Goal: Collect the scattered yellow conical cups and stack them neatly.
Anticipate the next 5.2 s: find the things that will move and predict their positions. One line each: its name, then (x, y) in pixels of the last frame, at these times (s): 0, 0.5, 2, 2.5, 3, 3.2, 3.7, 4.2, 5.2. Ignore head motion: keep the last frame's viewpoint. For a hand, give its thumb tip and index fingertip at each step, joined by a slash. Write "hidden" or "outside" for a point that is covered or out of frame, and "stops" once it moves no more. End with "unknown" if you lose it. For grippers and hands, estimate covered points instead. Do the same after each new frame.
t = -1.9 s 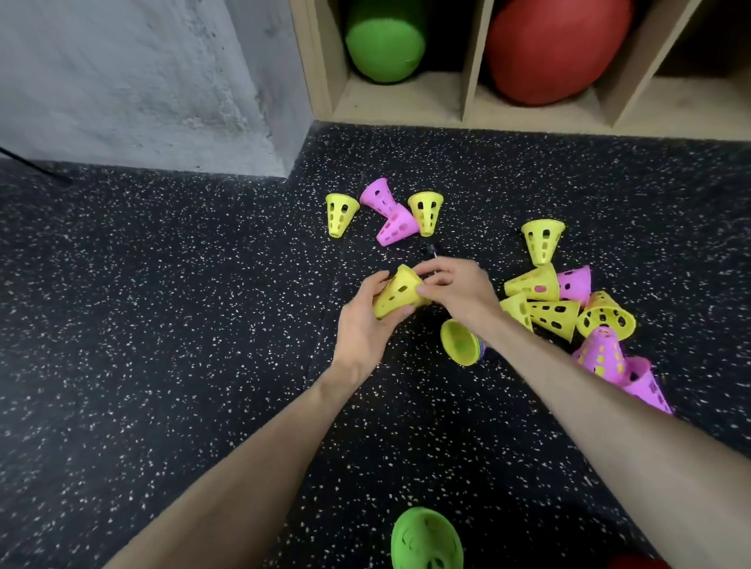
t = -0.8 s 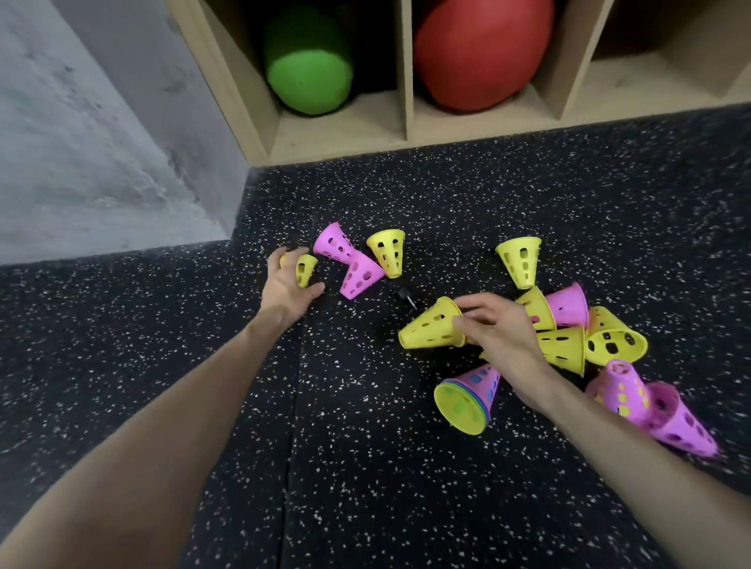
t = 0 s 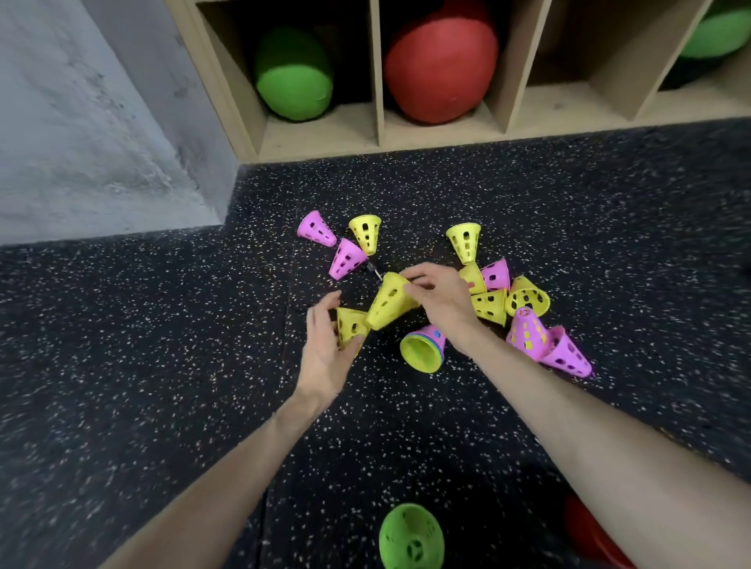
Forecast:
yellow perforated cup: (392, 300) (409, 324) hidden hidden hidden hidden hidden hidden hidden
yellow perforated cup: (351, 325) (387, 355) (384, 377) (386, 375) (378, 376) (375, 346) (367, 333) (374, 333) (375, 337)
yellow perforated cup: (489, 306) (489, 306) (469, 290) (396, 329) hidden hidden hidden hidden hidden
yellow perforated cup: (426, 310) (426, 310) (426, 310) (426, 310) (426, 310) (423, 303) (417, 290) (419, 297) (381, 309)
left hand: (358, 340)/(338, 294) (398, 363)/(367, 310) (397, 379)/(372, 349) (400, 379)/(371, 349) (392, 372)/(359, 341) (389, 345)/(359, 319) (380, 335)/(351, 312) (386, 336)/(358, 312) (387, 340)/(357, 313)
right hand: (408, 287)/(397, 276) (423, 312)/(412, 303) (489, 303)/(472, 290) (417, 327)/(402, 315) (395, 354)/(377, 355) (415, 311)/(393, 306) (433, 299)/(416, 275) (421, 284)/(423, 285) (392, 317)/(393, 325)

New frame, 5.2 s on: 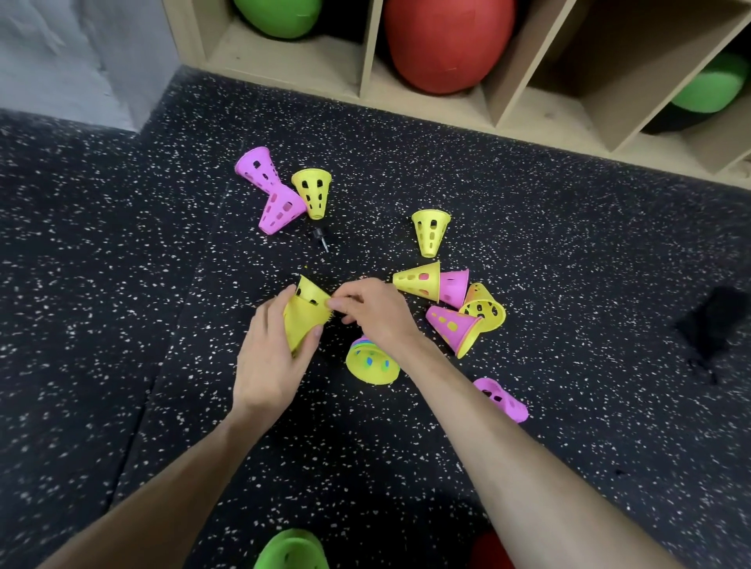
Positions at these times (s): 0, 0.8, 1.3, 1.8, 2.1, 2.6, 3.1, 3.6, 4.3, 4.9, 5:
yellow perforated cup: (302, 321) (302, 319) (302, 319) (304, 321) (307, 324) (320, 327) (344, 320) (345, 312) (332, 303) (341, 310) (340, 309)
yellow perforated cup: (419, 280) (410, 281) (407, 288) (377, 287) (329, 296) hidden hidden hidden hidden hidden hidden
yellow perforated cup: (482, 309) (482, 309) (482, 309) (482, 309) (482, 309) (482, 309) (525, 273) (503, 262) (363, 256) hidden hidden
left hand: (317, 326)/(287, 286) (312, 325)/(286, 284) (313, 323)/(285, 284) (315, 324)/(286, 284) (319, 332)/(296, 289) (331, 339)/(312, 291) (351, 335)/(337, 287) (355, 323)/(334, 278) (343, 311)/(315, 271) (352, 319)/(329, 274) (352, 318)/(329, 275)
right hand: (329, 300)/(329, 310) (422, 271)/(412, 258) (434, 299)/(426, 285) (399, 293)/(396, 284) (350, 303)/(339, 284) (354, 316)/(327, 306) (498, 291)/(490, 271) (516, 275)/(503, 262) (380, 253)/(378, 232) (356, 292)/(343, 285) (369, 274)/(360, 263)

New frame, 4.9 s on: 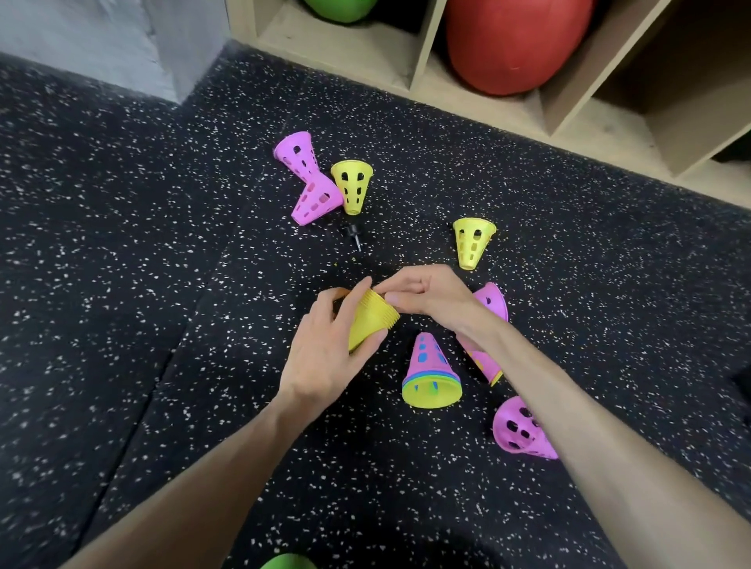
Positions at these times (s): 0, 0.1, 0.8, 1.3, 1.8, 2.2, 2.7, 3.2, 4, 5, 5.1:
yellow perforated cup: (370, 318) (369, 316) (369, 312) (359, 308) (353, 304) (344, 280) (344, 280) (342, 280) (340, 278) (278, 422) (251, 458)
yellow perforated cup: (473, 241) (473, 241) (450, 263) (378, 268) hidden hidden hidden hidden hidden hidden hidden
yellow perforated cup: (352, 184) (352, 184) (352, 184) (352, 184) (352, 184) (352, 184) (340, 175) (325, 172) (347, 203) hidden hidden
left hand: (381, 329)/(361, 277) (381, 328)/(361, 277) (377, 321)/(353, 273) (370, 314)/(340, 271) (366, 311)/(338, 263) (355, 285)/(322, 245) (354, 283)/(321, 244) (353, 281)/(319, 243) (352, 281)/(317, 243) (303, 443)/(263, 365) (274, 484)/(242, 391)
right hand: (388, 300)/(376, 291) (405, 282)/(397, 269) (453, 249)/(441, 245) (396, 263)/(391, 259) (379, 296)/(364, 294) (385, 222)/(369, 211) (362, 210)/(355, 162) (344, 206)/(340, 180) (370, 198)/(359, 180) (393, 376)/(381, 366) (450, 402)/(438, 392)

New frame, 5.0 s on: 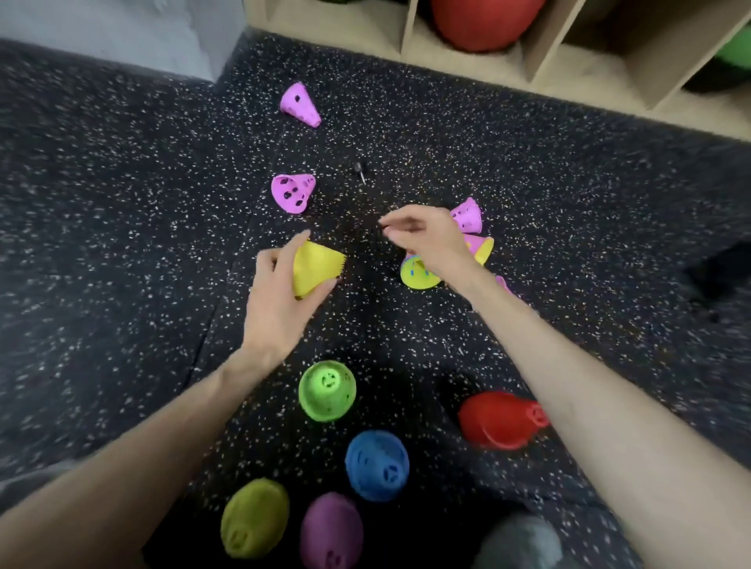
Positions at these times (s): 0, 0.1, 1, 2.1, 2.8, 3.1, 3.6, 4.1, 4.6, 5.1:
yellow perforated cup: (315, 267) (301, 278) (323, 312) (323, 309) (325, 308) (326, 305) (327, 309) stops
yellow perforated cup: (420, 273) (420, 273) (433, 269) (429, 225) (340, 277) hidden hidden hidden hidden hidden
yellow perforated cup: hidden hidden hidden hidden (476, 255) (476, 255) (476, 255) (477, 259) (464, 260) (466, 243)
pink perforated cup: (476, 246) (476, 246) (476, 246) (476, 246) (476, 246) (476, 246) (476, 246) (464, 250) (454, 249) (438, 245)
pink perforated cup: (416, 248) (416, 248) (424, 249) (365, 258) stops
blue cup with green cup nested inside: hidden hidden (428, 259) (389, 257) stops
left hand: (332, 280)/(303, 231) (316, 294)/(292, 238) (335, 327)/(321, 280) (334, 322)/(315, 276) stops
right hand: (388, 238)/(378, 227) (425, 249)/(415, 237) (438, 257)/(439, 248) (456, 233)/(466, 211) (356, 278)/(341, 268) (354, 289)/(333, 280) (364, 287)/(342, 278) (479, 258)/(471, 239) (474, 257)/(464, 248) (482, 248)/(485, 232)

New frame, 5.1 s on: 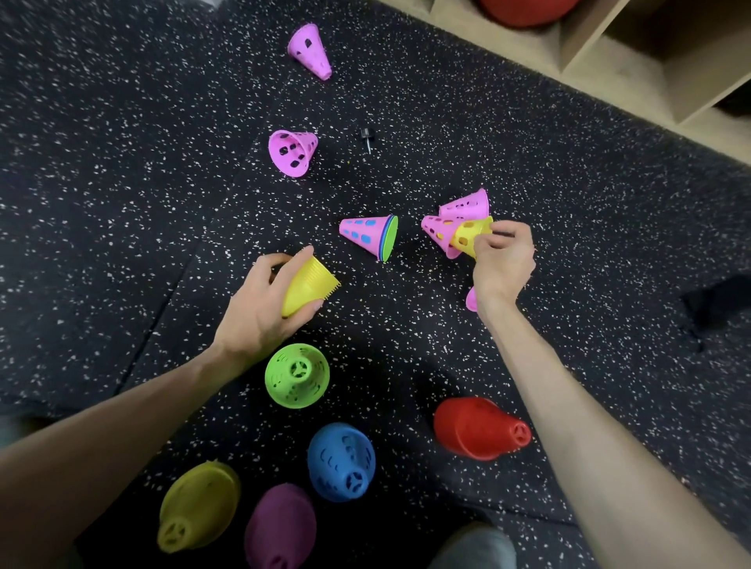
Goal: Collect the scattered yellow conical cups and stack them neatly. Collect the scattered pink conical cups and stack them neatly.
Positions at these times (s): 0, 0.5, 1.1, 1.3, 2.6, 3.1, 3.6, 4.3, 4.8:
yellow perforated cup: (307, 287) (295, 257) (222, 320) (219, 348) (211, 457) (212, 483) stops
yellow perforated cup: (472, 236) (427, 219) hidden hidden hidden hidden hidden hidden hidden
pink perforated cup: (440, 233) (423, 245) (423, 245) (423, 245) (423, 245) (423, 245) (423, 245) (425, 236) (422, 259)
pink perforated cup: (364, 233) (364, 233) (364, 233) (364, 233) (364, 233) (364, 233) (364, 233) (368, 237) (338, 265)
blue cup with green cup nested inside: (386, 237) (386, 237) (386, 237) (386, 237) (386, 237) (386, 237) (386, 237) (384, 243) (373, 268)
left hand: (316, 303)/(302, 248) (289, 304)/(285, 223) (165, 492)/(88, 330) (149, 551)/(102, 370) outside/(193, 493) (200, 554)/(220, 427) (347, 299)/(346, 240) (364, 254)/(374, 213) (331, 273)/(346, 241)
right hand: (487, 243)/(493, 227) (472, 225)/(482, 190) (241, 396)/(187, 368) (243, 449)/(208, 434) (224, 546)/(217, 489) (294, 502)/(278, 465) (449, 291)/(436, 258) (421, 245)/(431, 218) (444, 260)/(438, 243)

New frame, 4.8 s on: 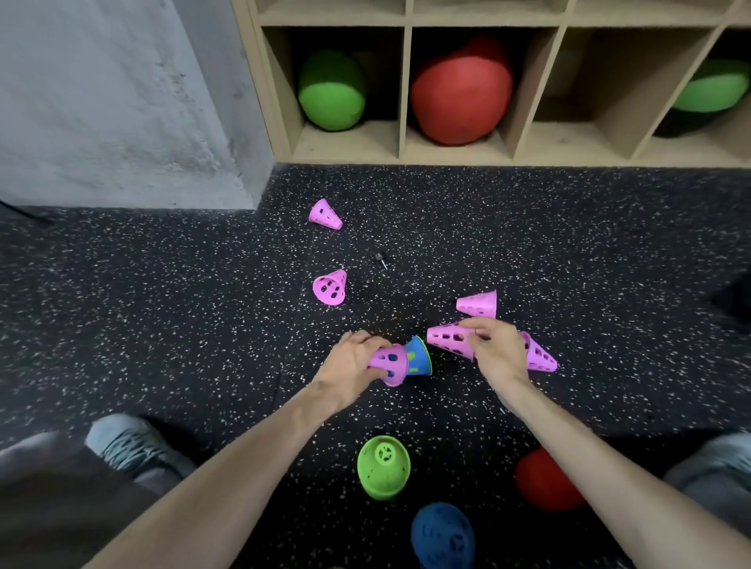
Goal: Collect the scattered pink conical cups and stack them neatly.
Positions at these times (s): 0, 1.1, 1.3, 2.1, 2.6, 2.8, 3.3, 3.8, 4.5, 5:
pink perforated cup: (479, 305) (479, 305) (479, 305) (479, 305) (479, 305) (479, 305) (479, 305) (477, 304) (434, 322) hidden
pink perforated cup: (452, 339) (432, 365) hidden hidden hidden hidden hidden hidden hidden hidden
pink perforated cup: (539, 354) (539, 354) (539, 354) (490, 328) (439, 335) hidden hidden hidden hidden hidden
pink perforated cup: (388, 364) (417, 374) (427, 372) (441, 361) (423, 361) (423, 361) (421, 361) (425, 358) (422, 351) (391, 338)
blue cup with green cup nested inside: (417, 358) (431, 406) stops
left hand: (385, 371)/(389, 343) (438, 390)/(433, 342) (441, 388)/(434, 342) (450, 377)/(443, 334) (436, 371)/(404, 325) (440, 368)/(407, 321) (434, 370)/(411, 327) (437, 365)/(410, 325) (440, 362)/(407, 320) (403, 355)/(379, 312)
right hand: (469, 335)/(459, 323) (447, 373)/(429, 354) (497, 351)/(479, 336) (511, 323)/(509, 326) (458, 341)/(456, 349) (448, 354)/(445, 361) (472, 317)/(461, 311) (484, 322)/(483, 301) (445, 321)/(436, 307) (413, 343)/(405, 320)

